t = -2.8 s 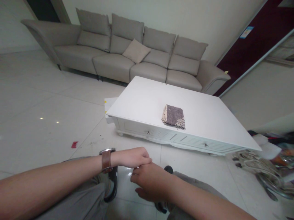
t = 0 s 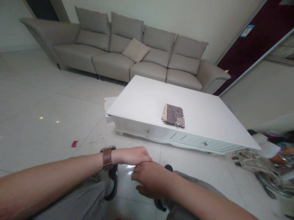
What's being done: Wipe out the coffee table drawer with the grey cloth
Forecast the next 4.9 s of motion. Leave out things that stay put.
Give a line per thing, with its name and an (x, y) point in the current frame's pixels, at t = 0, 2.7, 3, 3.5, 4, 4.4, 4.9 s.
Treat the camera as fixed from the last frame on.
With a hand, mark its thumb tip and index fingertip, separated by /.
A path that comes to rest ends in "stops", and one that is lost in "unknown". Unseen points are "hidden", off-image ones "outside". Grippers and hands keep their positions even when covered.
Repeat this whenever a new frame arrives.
white-fronted wooden drawer: (147, 130) (153, 131) (153, 130) (152, 132) (150, 134) (148, 135) (148, 139)
left hand: (154, 161)/(142, 165) (131, 137)/(142, 125) (131, 137)/(143, 126) (133, 137)/(144, 126) (137, 136)/(146, 124) (138, 133)/(146, 122) (134, 133)/(144, 125)
right hand: (137, 190)/(137, 184) (140, 141)/(142, 138) (139, 143)/(143, 142) (137, 148)/(141, 147) unknown

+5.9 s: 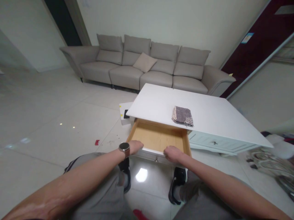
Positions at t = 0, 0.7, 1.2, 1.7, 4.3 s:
grey patterned cloth: (183, 116) (182, 113) (181, 118) (173, 137) (159, 131)
white-fronted wooden drawer: (159, 141) (161, 147) stops
left hand: (136, 149)/(140, 150) (142, 157)/(146, 157) (154, 155)/(159, 151) unknown
right hand: (169, 156)/(168, 156) (175, 128)/(176, 118) (179, 126)/(177, 123) (181, 131)/(179, 127) (163, 158)/(160, 160)

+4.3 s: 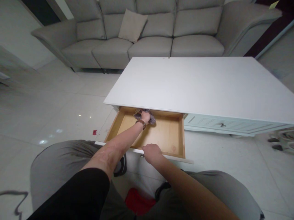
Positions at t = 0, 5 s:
grey patterned cloth: (148, 117) (172, 121)
left hand: (150, 111)/(148, 110) (170, 128)/(176, 122)

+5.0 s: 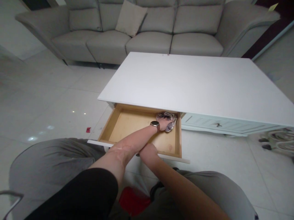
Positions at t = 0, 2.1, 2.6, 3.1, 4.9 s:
grey patterned cloth: (169, 120) (114, 110) (112, 114) (110, 119) hidden
left hand: (167, 128)/(173, 122) (124, 117)/(125, 116) unknown

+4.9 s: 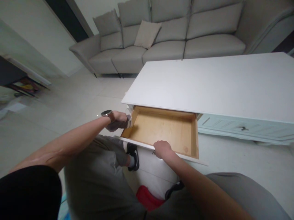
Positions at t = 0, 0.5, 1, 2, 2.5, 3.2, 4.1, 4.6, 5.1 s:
grey patterned cloth: hidden (126, 125) (130, 121) (136, 112) (136, 113) (136, 113) (136, 112) (134, 114) (134, 131)

